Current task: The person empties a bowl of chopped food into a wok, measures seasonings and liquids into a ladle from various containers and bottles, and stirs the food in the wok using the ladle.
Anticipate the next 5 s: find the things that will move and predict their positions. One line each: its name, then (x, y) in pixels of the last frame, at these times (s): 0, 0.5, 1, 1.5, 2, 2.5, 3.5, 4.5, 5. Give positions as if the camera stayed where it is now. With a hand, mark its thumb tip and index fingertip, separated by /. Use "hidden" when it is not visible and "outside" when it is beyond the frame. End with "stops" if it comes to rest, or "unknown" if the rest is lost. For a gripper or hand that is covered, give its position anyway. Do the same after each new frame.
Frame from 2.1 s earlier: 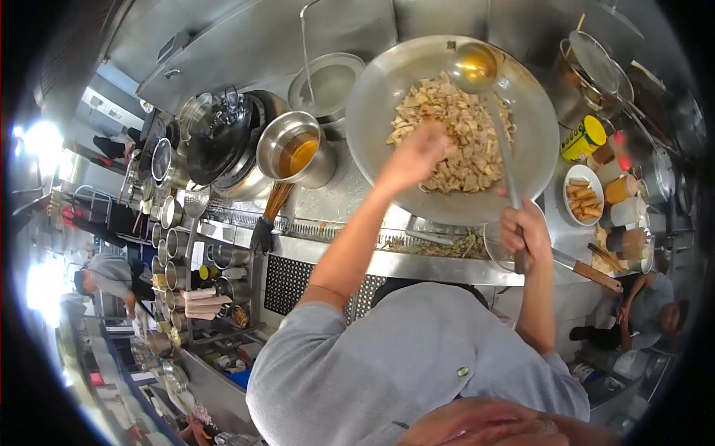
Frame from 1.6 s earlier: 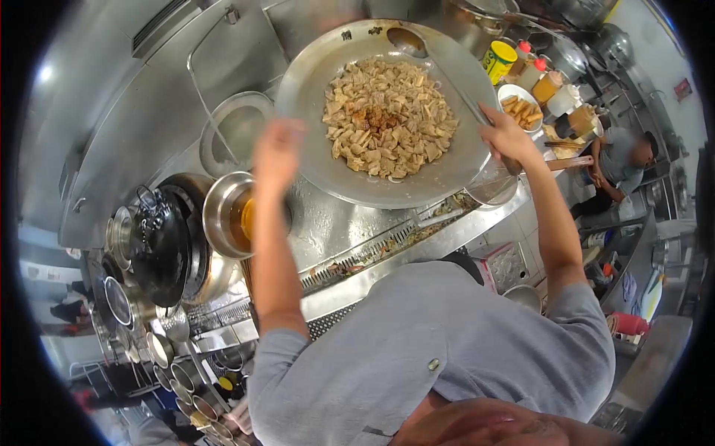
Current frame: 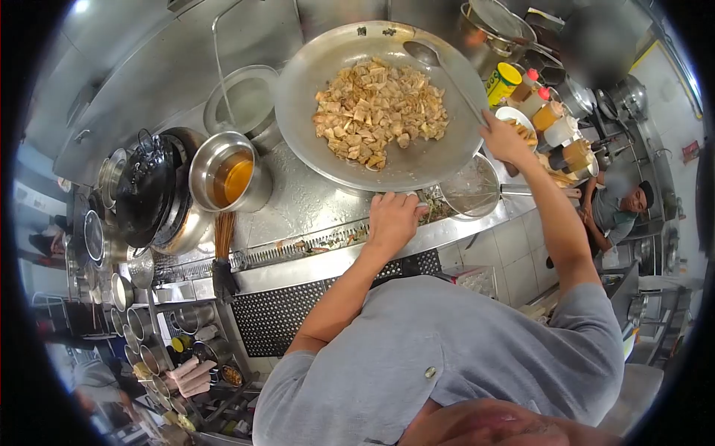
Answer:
long steel ladle with wooden grip: (464, 98) (438, 91) (451, 127) (524, 145) (479, 164) (449, 75) (426, 138) (432, 168) (434, 160)
pile of chopped meat: (378, 111) (372, 114) (385, 127) (387, 124) (380, 121) (373, 118) stops
red-capped squeeze bottle of pale liquid: (534, 104) (534, 104) (534, 104) (534, 104) (534, 104) (534, 104) (573, 66) (461, 58) (462, 49)
left hand: (424, 210)/(414, 207) (423, 209)/(412, 206) (422, 210)/(409, 208) (425, 207)/(407, 208) (422, 203)/(407, 208) (457, 93)/(453, 92) (438, 172)/(432, 176) (442, 162)/(441, 167) (443, 156)/(442, 161)
right hand: (480, 132)/(483, 108) (452, 124)/(448, 109) (518, 161)/(493, 132) (594, 183)/(568, 149) (487, 221)/(492, 203) (516, 117)/(513, 106) (576, 64)/(575, 52) (457, 70)/(453, 68) (455, 59)/(449, 57)

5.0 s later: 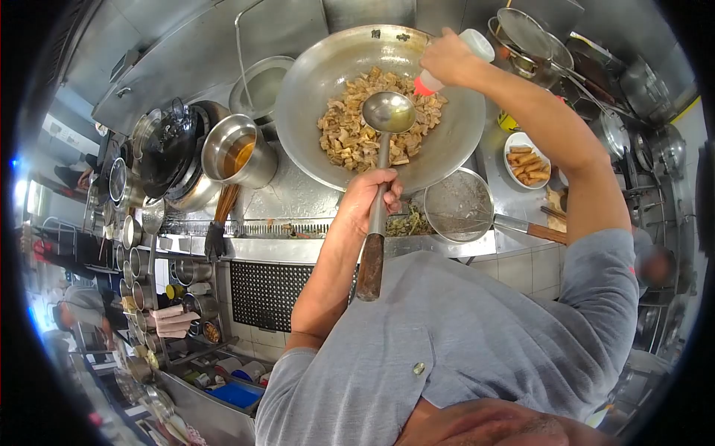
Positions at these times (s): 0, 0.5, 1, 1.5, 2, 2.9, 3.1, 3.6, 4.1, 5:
long steel ladle with wooden grip: (382, 173) (383, 166) (384, 164) (384, 165) (385, 164) (371, 145) (369, 129) (383, 136) (434, 151) (387, 153)
red-capped squeeze bottle of pale liquid: (455, 61) (452, 67) (455, 61) (457, 63) (460, 62) (504, 106) (565, 113) (554, 126) stops
left hand: (392, 171)/(391, 175) (392, 165)/(392, 172) (392, 163)/(392, 170) (393, 164)/(392, 170) (394, 164)/(392, 169) (382, 155)/(376, 163) (376, 145)/(364, 137) (387, 143)/(386, 144) (426, 129)/(427, 131) (379, 210)/(371, 204)
right hand: (443, 72)/(438, 70) (449, 79)/(444, 75) (439, 67)/(439, 68) (445, 71)/(443, 70) (449, 71)/(446, 68) (501, 111)/(503, 91) (563, 113)/(575, 105) (544, 120)/(566, 124) (447, 175)/(430, 181) (449, 186)/(424, 159)

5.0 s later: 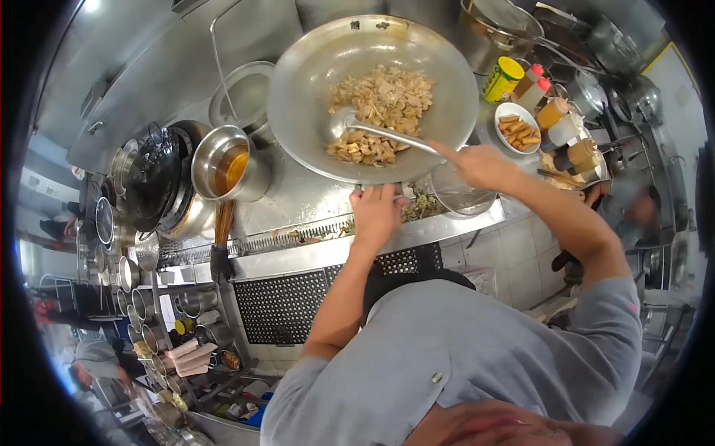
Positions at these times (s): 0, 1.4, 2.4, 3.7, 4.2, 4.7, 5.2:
long steel ladle with wooden grip: (400, 138) (454, 97) (427, 96) (389, 116) (466, 118) (460, 148) (442, 138)
pile of chopped meat: (380, 114) (375, 103) (362, 111) (352, 126) (380, 126) (368, 115) (371, 118)
left hand: (401, 197)/(392, 192) (405, 199)/(400, 193) (405, 199)/(399, 194) (407, 200)/(399, 195) (410, 198)/(404, 195) (410, 201)/(403, 200) (418, 202)/(410, 202)
right hand: (465, 162)/(437, 139) (470, 133)/(473, 105) (456, 139)/(453, 111) (413, 141)/(394, 113) (546, 155)/(514, 122) (503, 191)/(491, 162) (466, 200)/(466, 203)

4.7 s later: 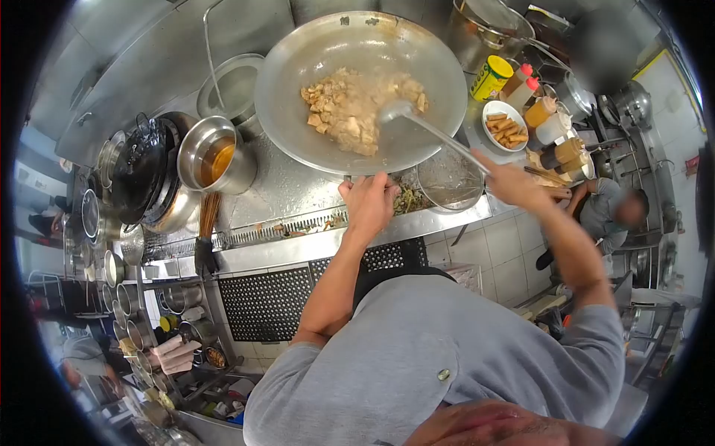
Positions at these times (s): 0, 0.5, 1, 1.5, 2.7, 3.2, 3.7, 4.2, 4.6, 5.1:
long steel ladle with wooden grip: (447, 140) (429, 131) (431, 140) (462, 135) (157, 333) (164, 386) (130, 366) (107, 354) (105, 340) (102, 337)
metal sauce spoon: hidden hidden hidden hidden hidden hidden (98, 311) (113, 294) (96, 298) (92, 298)
left hand: (396, 192)/(388, 191) (403, 192)/(396, 192) (402, 193)/(394, 194) (407, 154)/(403, 145) (163, 332)/(165, 330) (171, 387)/(174, 387) (134, 371)/(137, 372) (107, 352)/(110, 353) (101, 332)/(103, 334) (98, 330)/(99, 331)
right hand: (490, 184)/(477, 155) (453, 193)/(452, 196) (456, 199)/(452, 211) (469, 233)/(465, 222) (230, 364)/(226, 360) (168, 344)/(173, 344) (108, 308)/(107, 306) (117, 287)/(117, 284) (100, 287)/(104, 287) (97, 289)/(98, 288)

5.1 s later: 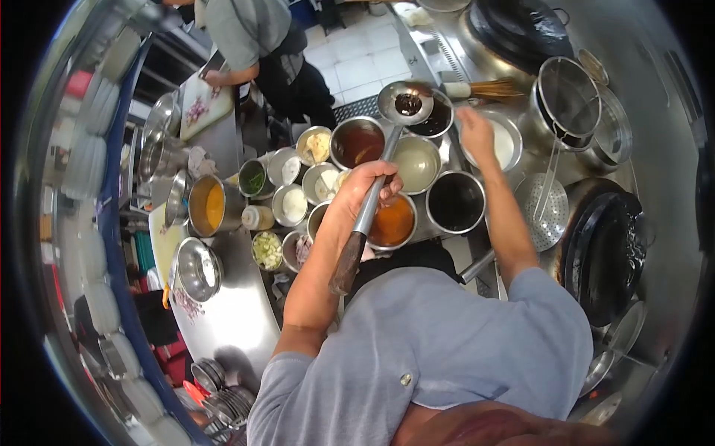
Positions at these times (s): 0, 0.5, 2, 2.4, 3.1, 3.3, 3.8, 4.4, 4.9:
long steel ladle with wooden grip: (378, 184) (269, 260) (292, 304) (288, 306) (286, 318) (287, 318) (281, 269) stops
metal seasoning spoon: (325, 181) (325, 181) (327, 173) (287, 185) (305, 195) (296, 194) (321, 135) (323, 137) (290, 146)
left hand: (391, 165)/(390, 174) (277, 277)/(282, 280) (302, 321)/(304, 322) (298, 322)/(300, 324) (297, 333)/(300, 335) (298, 329)/(300, 332) (290, 283)/(294, 284) stops
right hand: (462, 114)/(460, 112) (384, 121)/(390, 111) (322, 147)/(327, 150) (281, 173)/(284, 172) (294, 175)/(299, 178) (285, 167)/(291, 170) (320, 119)/(323, 120) (323, 119)/(326, 121) (292, 126)/(295, 127)

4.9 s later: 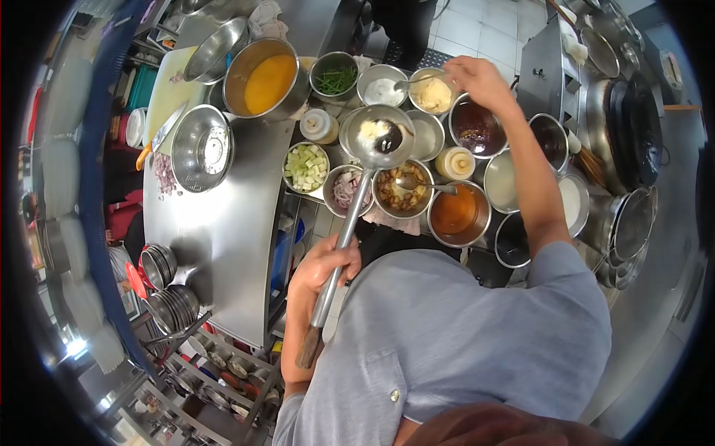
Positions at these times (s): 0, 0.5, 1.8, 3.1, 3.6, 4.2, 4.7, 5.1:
long steel ladle with wooden grip: (347, 229) (333, 254) (344, 234) (323, 421) (327, 430) outside outside outside
metal seasoning spoon: (419, 80) (391, 86) hidden hidden hidden hidden hidden hidden
left hand: (356, 253)/(351, 256) (342, 283)/(339, 284) (352, 268)/(349, 267) (332, 420)/(336, 419) (330, 429)/(333, 428) outside outside outside
right hand: (452, 69)/(446, 69) (407, 72)/(405, 72) (481, 84)/(475, 83) (288, 403)/(287, 397) (288, 416)/(289, 411) outside outside outside

